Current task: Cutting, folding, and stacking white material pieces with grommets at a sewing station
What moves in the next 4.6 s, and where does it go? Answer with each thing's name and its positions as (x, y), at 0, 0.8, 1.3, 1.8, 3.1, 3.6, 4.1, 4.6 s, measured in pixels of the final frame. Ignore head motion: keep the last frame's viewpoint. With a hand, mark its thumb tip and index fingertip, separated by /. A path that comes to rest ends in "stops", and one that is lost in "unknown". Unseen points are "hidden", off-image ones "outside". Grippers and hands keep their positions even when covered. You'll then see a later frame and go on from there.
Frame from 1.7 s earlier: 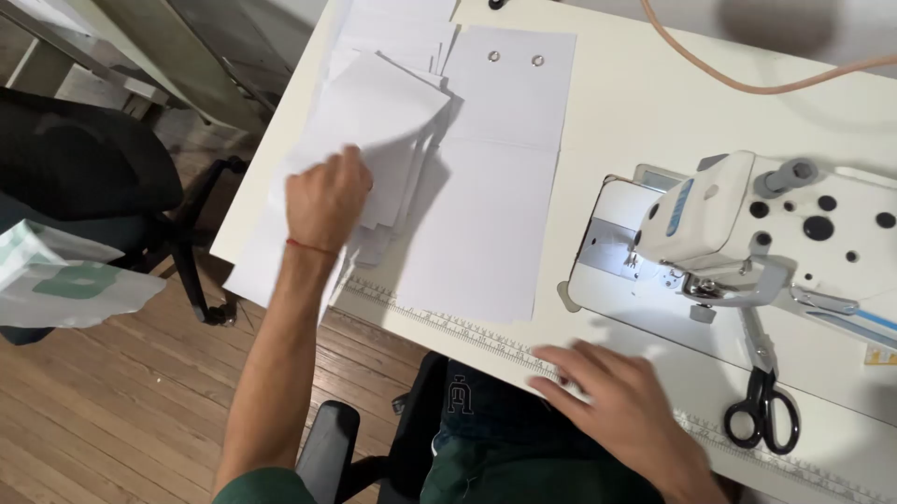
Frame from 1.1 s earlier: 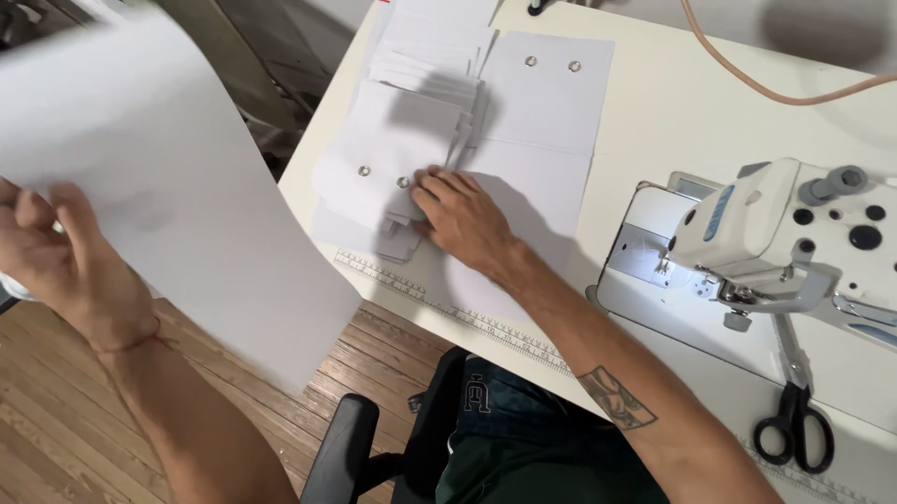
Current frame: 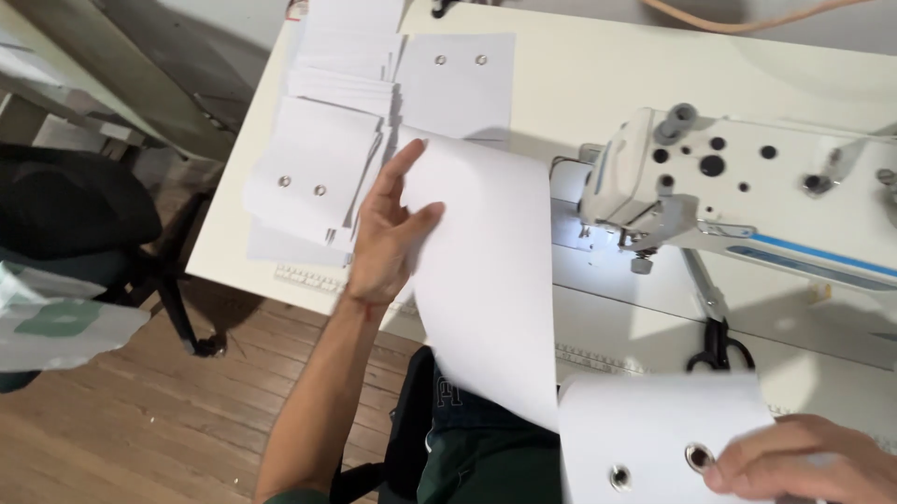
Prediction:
long plain white fabric panel: (484, 273) (483, 201) (478, 213) (478, 216) (481, 219) (475, 224) (532, 327) (534, 324)
white fabric piece with two grommets: (666, 445) (482, 293) (476, 297) (476, 299) (480, 299) (491, 303) hidden hidden
left hand: (441, 211)/(420, 145) (404, 287)/(405, 244) (416, 308)/(412, 279) (420, 315)/(414, 286) (438, 355)/(437, 355) (446, 333)/(440, 315) (467, 307)/(454, 284) (461, 300)/(451, 275)
right hand: outside/(723, 480) (515, 357)/(505, 353) (531, 381)/(535, 338) (521, 377)/(529, 355) (521, 372)/(530, 359) (552, 338)/(558, 331) (628, 309)/(639, 292) (634, 310)/(644, 290)

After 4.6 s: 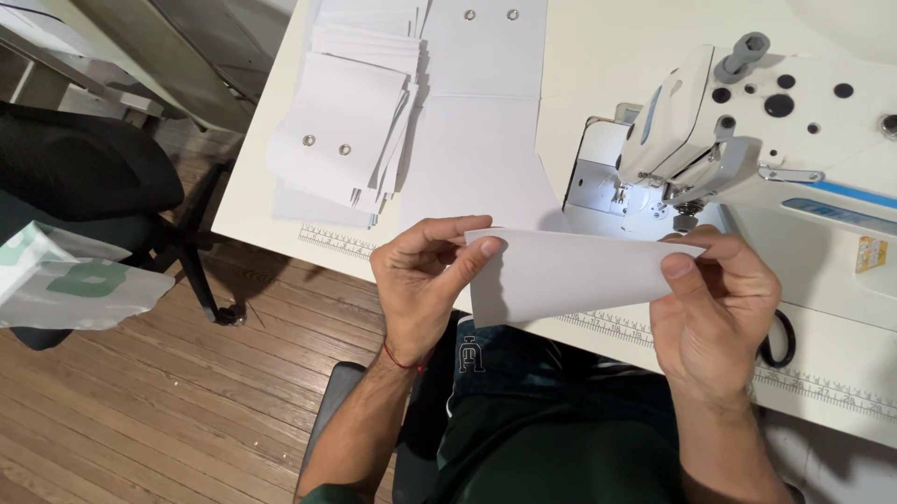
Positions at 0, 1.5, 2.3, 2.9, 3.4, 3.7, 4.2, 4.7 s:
long plain white fabric panel: (568, 274) (564, 399) (620, 365) (598, 353) (592, 348) (592, 340) (592, 337) (592, 350)
white fabric piece with two grommets: hidden (662, 381) (616, 276) (621, 269) (622, 263) (616, 260) (611, 254) (617, 281)
left hand: (494, 248)/(484, 222) (666, 298)/(673, 301) (556, 261)/(561, 209) (562, 247)/(539, 161) (557, 237)/(535, 161) (552, 227)/(539, 189) (552, 210)/(539, 183) (658, 230)/(633, 209)
right hand: (674, 261)/(685, 241) (677, 218)/(692, 168) (763, 231)/(782, 236) (779, 227)/(788, 262) (783, 227)/(778, 254) (769, 228)/(778, 263) (759, 219)/(773, 263) (706, 226)/(714, 231)

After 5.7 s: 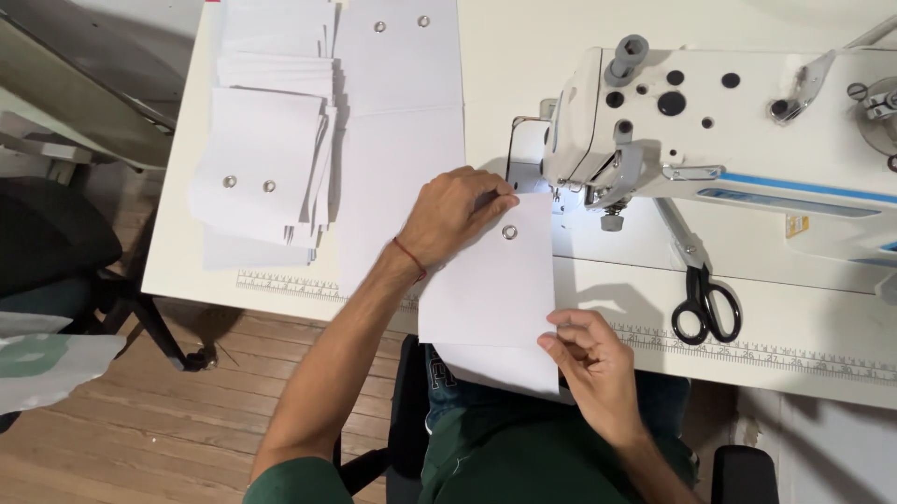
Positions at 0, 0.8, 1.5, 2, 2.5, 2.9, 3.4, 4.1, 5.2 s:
long plain white fabric panel: (493, 364) (500, 357) (483, 339) stops
white fabric piece with two grommets: (493, 270) (505, 269) (497, 256) stops
left hand: (516, 197)/(509, 203) (528, 205)/(526, 204) (524, 190)/(529, 185) (525, 187)/(533, 182) (522, 193)/(531, 179) (534, 183)/(521, 133) (553, 273)/(550, 207) stops
right hand: (542, 343)/(548, 325) (550, 339)/(547, 313) (536, 323)/(533, 295) (537, 318)/(532, 294) (537, 318)/(532, 296) (539, 319)/(534, 295) (538, 322)/(542, 297) (809, 303)/(890, 280) (781, 298)/(817, 296)

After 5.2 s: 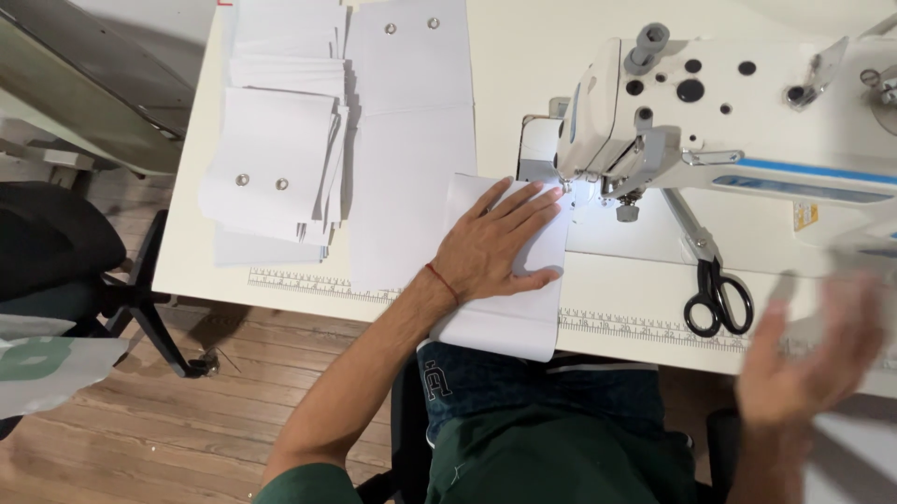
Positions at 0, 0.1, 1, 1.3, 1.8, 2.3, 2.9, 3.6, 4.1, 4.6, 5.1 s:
long plain white fabric panel: (498, 330) (498, 329) (496, 327) (495, 324) (505, 334) (504, 331) (502, 323) (502, 309) (502, 294) (501, 283) (503, 269)
white fabric piece with two grommets: (507, 245) (508, 244) (506, 240) (505, 233) (505, 227) (505, 219) (507, 209) (509, 195) (510, 183) (511, 168) (513, 157)
left hand: (560, 271)/(558, 206) (563, 271)/(560, 207) (562, 264)/(555, 201) (562, 270)/(555, 201) (546, 293)/(550, 225) (545, 276)/(548, 220) (545, 268)/(548, 211) (548, 252)/(551, 195) (549, 242)/(555, 183) (549, 229)/(552, 170) (551, 216)/(552, 174)
right hand: (792, 287)/(827, 283) (689, 330)/(698, 317) (551, 346)/(551, 321) (549, 343)/(551, 314) (549, 344)/(553, 322) (543, 342)/(549, 318) (544, 335)/(551, 308) (541, 337)/(552, 306) (541, 330)/(554, 296) (541, 317)/(556, 282) (542, 305)/(557, 268)

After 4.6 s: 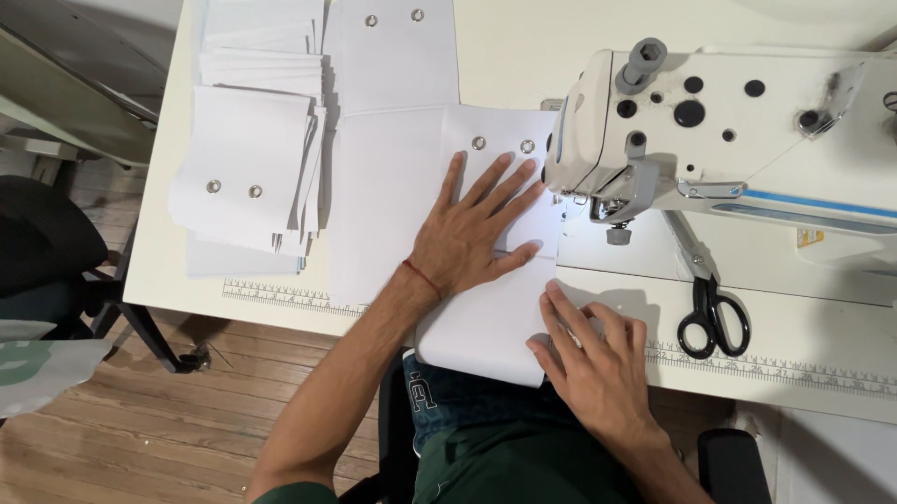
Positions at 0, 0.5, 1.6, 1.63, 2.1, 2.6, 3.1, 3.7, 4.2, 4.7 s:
long plain white fabric panel: (488, 301) (490, 286) (492, 265) (492, 264) (496, 254) (497, 253) (495, 254) (501, 230) (498, 225) (497, 222)
white fabric piece with two grommets: (499, 179) (502, 167) (507, 136) (507, 137) (510, 128) (505, 122) (505, 124) (511, 122) (512, 115) (508, 113)
black-handled scissors: (705, 283) (705, 283) (705, 283) (705, 283) (705, 283) (705, 283) (705, 283) (720, 291) (762, 318) (743, 335)
left hand: (539, 244)/(543, 182) (541, 231)/(543, 185) (550, 209)/(557, 161) (550, 207)/(557, 162) (554, 199)/(539, 171) (552, 192)/(543, 158) (552, 194)/(537, 162) (454, 103)/(457, 82) (494, 133)/(446, 56) (501, 137)/(441, 47)
right hand: (529, 338)/(545, 301) (530, 325)/(547, 287) (536, 296)/(552, 254) (536, 295)/(552, 253) (595, 314)/(610, 286) (830, 319)/(882, 295) (832, 326)/outside (730, 344)/(756, 312) (754, 348)/(816, 321) (759, 364)/(764, 320)

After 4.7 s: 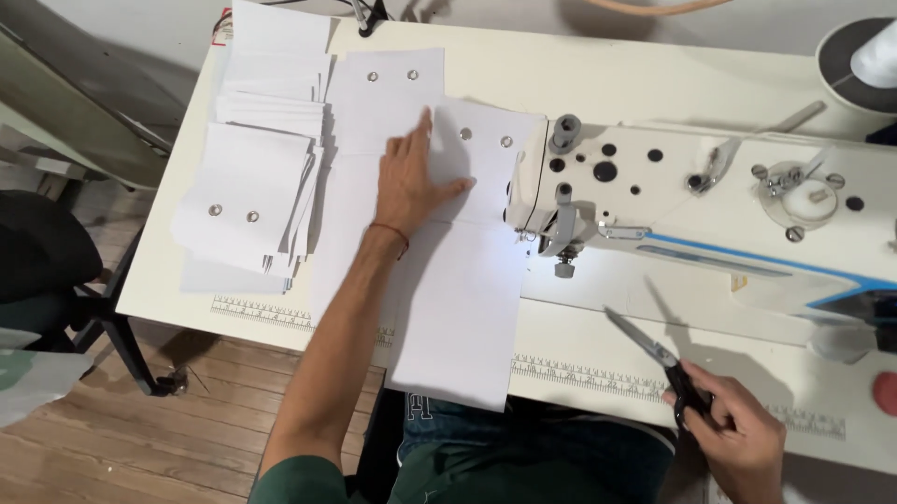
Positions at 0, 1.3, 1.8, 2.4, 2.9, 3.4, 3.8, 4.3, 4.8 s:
long plain white fabric panel: (464, 259) (465, 268) (468, 295) (438, 296) (436, 297) (410, 371) (409, 377) stops
white fabric piece with two grommets: (476, 165) (432, 178) (406, 206) (397, 205) (396, 206) (391, 265) (404, 284) (396, 289) (396, 286)
black-handled scissors: (674, 370) (660, 390) (546, 357) (504, 320) (496, 298) (550, 358) (502, 369) (500, 350) (471, 338)
left hand: (470, 185)/(421, 108) (476, 176)/(478, 101) (505, 268)/(472, 171) (448, 272)/(449, 222) (445, 274)/(445, 234) (424, 360)/(430, 328) (460, 229)/(428, 214) (438, 209)/(430, 213) (442, 204)/(437, 188)
right hand: (690, 399)/(693, 357) (662, 434)/(663, 383) (564, 398)/(532, 368) (517, 340)/(495, 345) (501, 327)/(490, 321) (568, 401)/(537, 390) (518, 410)/(492, 399) (517, 382)/(491, 385) (527, 356)/(465, 379)

